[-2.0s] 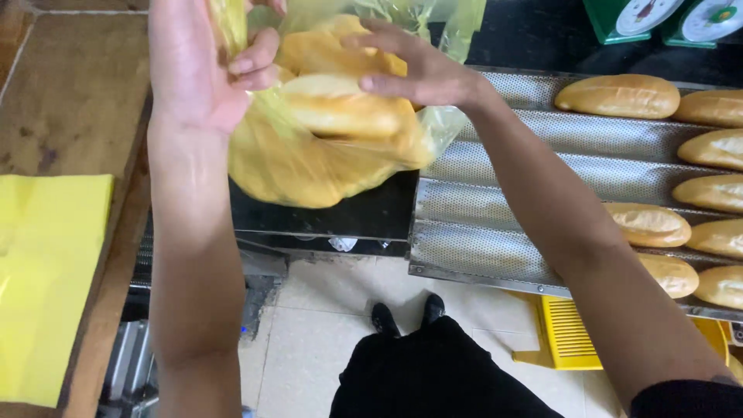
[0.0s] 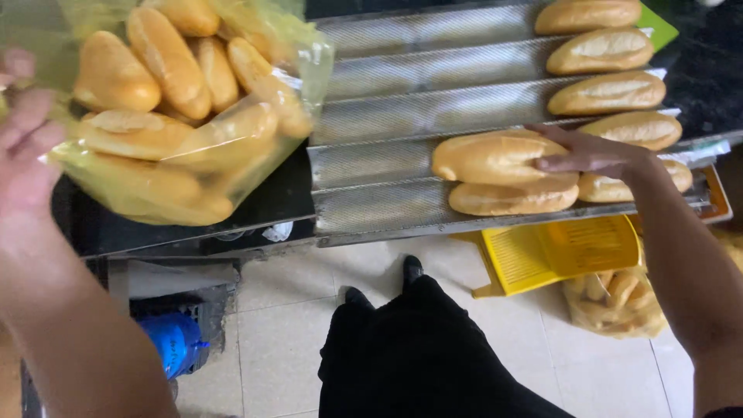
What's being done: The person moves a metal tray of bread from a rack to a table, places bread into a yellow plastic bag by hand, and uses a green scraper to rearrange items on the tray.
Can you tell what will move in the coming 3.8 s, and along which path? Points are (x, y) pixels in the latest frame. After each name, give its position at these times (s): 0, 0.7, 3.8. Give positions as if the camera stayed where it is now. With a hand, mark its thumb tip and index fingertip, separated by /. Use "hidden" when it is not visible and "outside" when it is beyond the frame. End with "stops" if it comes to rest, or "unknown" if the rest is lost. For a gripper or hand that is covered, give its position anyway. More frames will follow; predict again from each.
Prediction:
yellow plastic bag of bread: (186, 116) (121, 145) (137, 137)
bread roll: (499, 158) (324, 185) hidden
bread roll: (476, 144) (309, 118) hidden
bread roll: (629, 131) (629, 131) (513, 123)
bread roll: (633, 182) (633, 182) (454, 100)
right hand: (537, 167)/(529, 128) (335, 178)/(339, 149) (548, 120)/(518, 117)

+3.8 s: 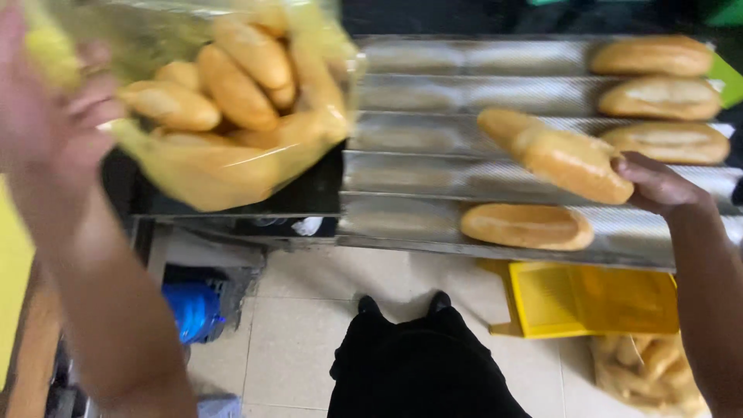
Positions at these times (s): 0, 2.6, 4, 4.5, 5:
yellow plastic bag of bread: (226, 110) (257, 120) hidden hidden hidden
bread roll: (664, 143) (560, 95) hidden hidden hidden
bread roll: (650, 57) (650, 57) (647, 62) (614, 103) (531, 256)
bread roll: (526, 226) (526, 226) (526, 226) (526, 226) (505, 230)
left hand: outside/(52, 21) (42, 67)/(91, 64) unknown
right hand: (614, 169)/(581, 160) (608, 108)/(587, 91) (649, 90)/(690, 41) (642, 137)/(654, 96) (568, 288)/(565, 218)

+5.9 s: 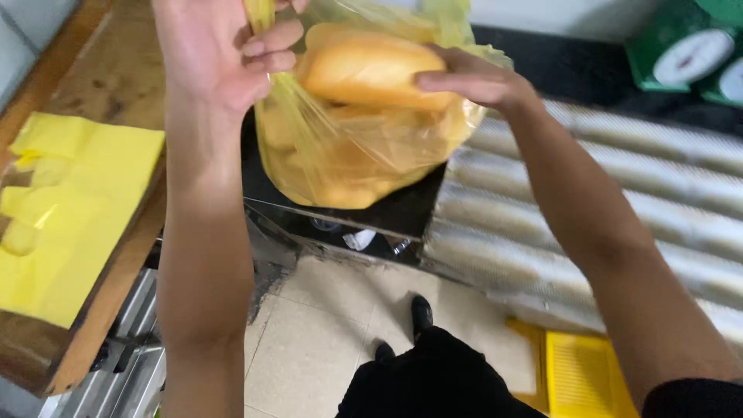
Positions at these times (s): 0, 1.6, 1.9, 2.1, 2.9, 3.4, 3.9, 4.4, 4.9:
yellow plastic bag of bread: (360, 128) (357, 84) outside stops
left hand: outside (247, 12)/(227, 30) (250, 258)/(232, 231) outside outside outside outside outside outside

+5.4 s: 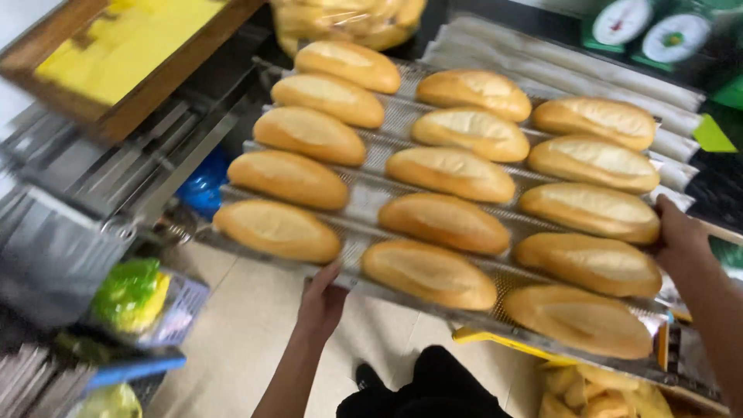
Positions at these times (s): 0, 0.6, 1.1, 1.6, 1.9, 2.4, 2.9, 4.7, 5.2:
yellow plastic bag of bread: (346, 23) (346, 23) (346, 23) (346, 23) (346, 23) (346, 23) (346, 23) (333, 7) (337, 8)
perforated metal baguette tray: (447, 186) (542, 130) (543, 112) stops
pair of bread rolls: (282, 206) (282, 206) (282, 206) (451, 92) (453, 103) (460, 105) (414, 10) hidden hidden
bread roll: (309, 137) (309, 137) (309, 137) (456, 21) (458, 34) (452, 13) outside hidden hidden
bread roll: (327, 100) (327, 100) (327, 100) (327, 100) (327, 100) outside outside hidden hidden
bread roll: (347, 66) (347, 66) (347, 66) (347, 66) (347, 66) (347, 66) hidden (483, 40) (592, 52)
left hand: (331, 269)/(336, 255) (455, 132)/(455, 135) (456, 89)/(439, 98) (435, 102)/(439, 68) (429, 94)/(439, 77) (431, 83)/(442, 83) outside outside unknown
right hand: (658, 199)/(642, 206) (735, 155)/(729, 167) (670, 64)/(669, 61) (466, 54)/(488, 47) (466, 56)/(482, 57) (480, 44)/(488, 39) (516, 35)/(504, 48) (483, 57)/(512, 38) (600, 39)/(591, 60)

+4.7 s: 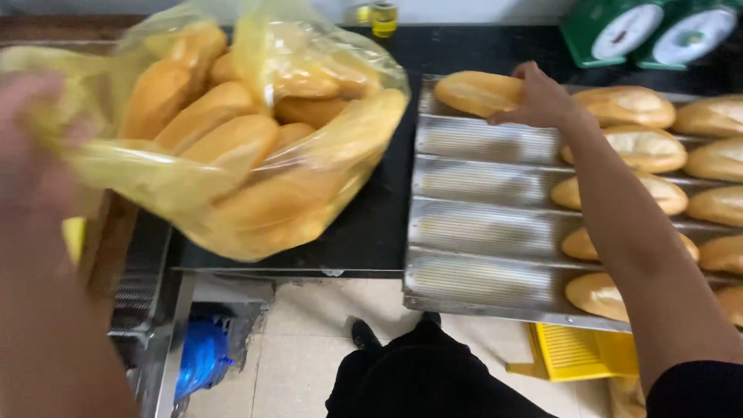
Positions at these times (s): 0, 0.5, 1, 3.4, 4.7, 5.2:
yellow plastic bag of bread: (250, 139) (258, 141) (267, 143) (276, 141) (280, 134) hidden
bread roll: (482, 94) (637, 71) (503, 91) hidden hidden hidden
bread roll: (621, 108) (621, 108) (459, 84) hidden hidden hidden
bread roll: (629, 150) (629, 150) (629, 150) (624, 199) (264, 106) (264, 106)
bread roll: (619, 194) (619, 194) (619, 194) (590, 177) hidden hidden
bread roll: (627, 247) (627, 247) (627, 247) (627, 247) (627, 247) (630, 222)
right hand: (494, 123)/(519, 76) (667, 70)/(639, 84) (534, 98)/(519, 96) (692, 202)/(652, 171) (538, 165)/(538, 148) (644, 256)/(657, 207)

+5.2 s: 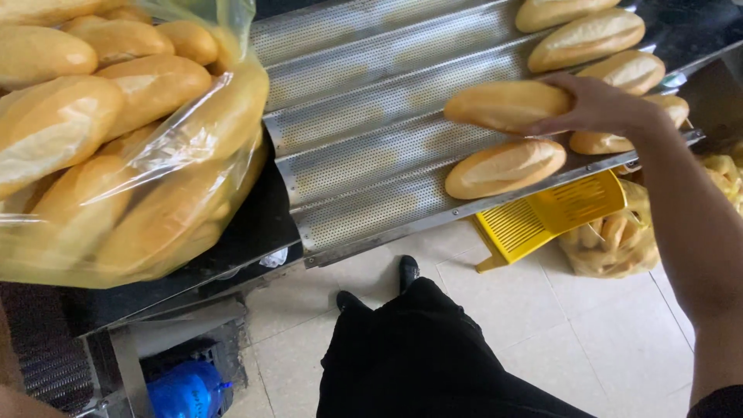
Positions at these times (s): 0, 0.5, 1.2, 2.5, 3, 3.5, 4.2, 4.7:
yellow plastic bag of bread: hidden hidden (91, 195) (90, 156) (141, 373) (483, 401) outside outside
bread roll: (509, 107) (518, 198) (221, 2) hidden hidden hidden hidden hidden
bread roll: (505, 168) (468, 176) hidden hidden hidden hidden hidden hidden
right hand: (534, 135)/(537, 81) (549, 205)/(509, 146) outside unknown

